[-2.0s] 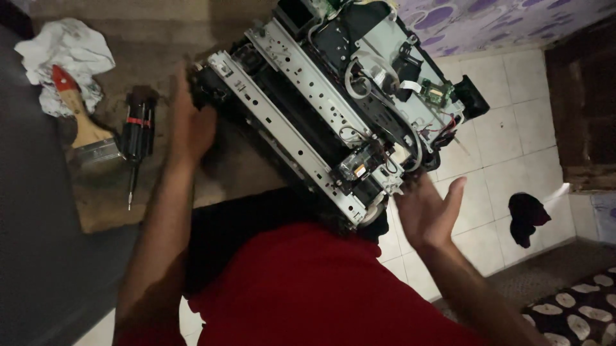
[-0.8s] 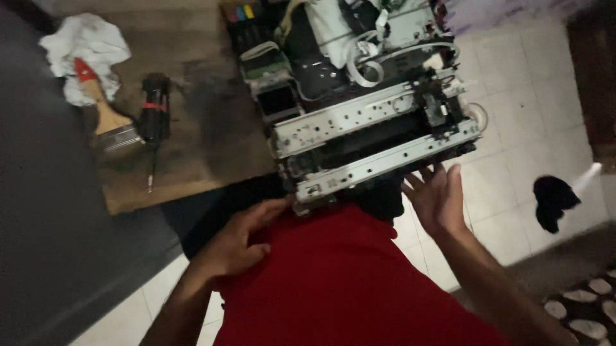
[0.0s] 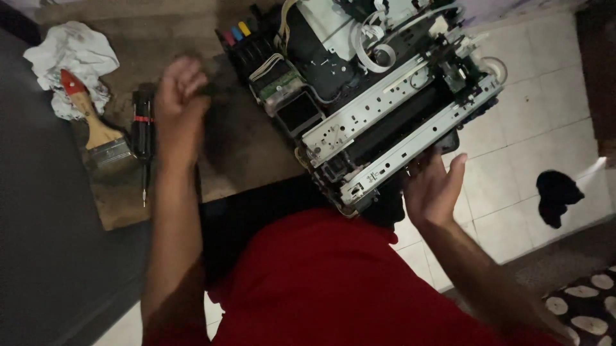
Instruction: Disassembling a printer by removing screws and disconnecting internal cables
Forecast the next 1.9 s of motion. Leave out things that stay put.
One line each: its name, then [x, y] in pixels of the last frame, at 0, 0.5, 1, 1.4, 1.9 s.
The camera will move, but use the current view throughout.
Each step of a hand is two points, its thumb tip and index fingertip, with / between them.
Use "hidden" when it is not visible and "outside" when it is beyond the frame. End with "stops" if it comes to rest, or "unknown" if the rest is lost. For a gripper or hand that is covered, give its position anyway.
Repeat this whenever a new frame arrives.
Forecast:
opened printer chassis: [371, 85] [356, 86] [323, 110] [261, 82] [262, 84]
left hand: [205, 99]/[183, 58] [228, 109]/[231, 82] [239, 208]/[232, 197] [227, 218]/[215, 189] [227, 218]/[222, 206]
right hand: [470, 155]/[428, 126] [476, 143]/[425, 116] [461, 118]/[413, 96] [388, 36]/[367, 12] [385, 31]/[367, 16]

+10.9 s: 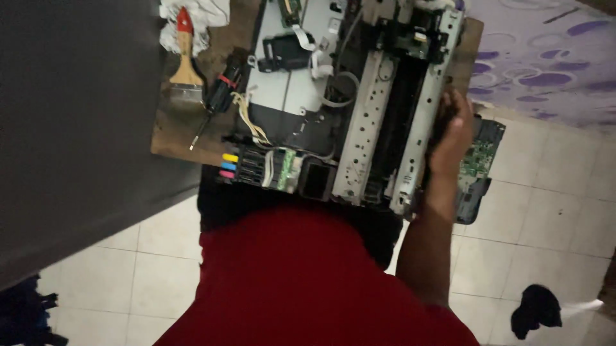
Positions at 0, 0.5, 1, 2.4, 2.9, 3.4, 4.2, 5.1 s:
opened printer chassis: [342, 101] [338, 106] [340, 111] stops
right hand: [462, 119]/[456, 93] [462, 134]/[451, 102] [457, 134]/[454, 108] [456, 138]/[460, 105] [456, 141]/[465, 109] [455, 141]/[463, 109] [454, 141]/[460, 108] [491, 164]/[487, 124]

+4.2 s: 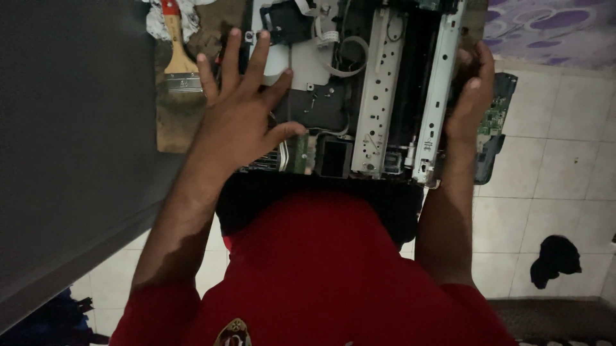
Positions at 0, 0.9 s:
left hand: [306, 127]/[295, 71] [232, 91]/[206, 54]
right hand: [479, 83]/[481, 45] [520, 104]/[510, 59]

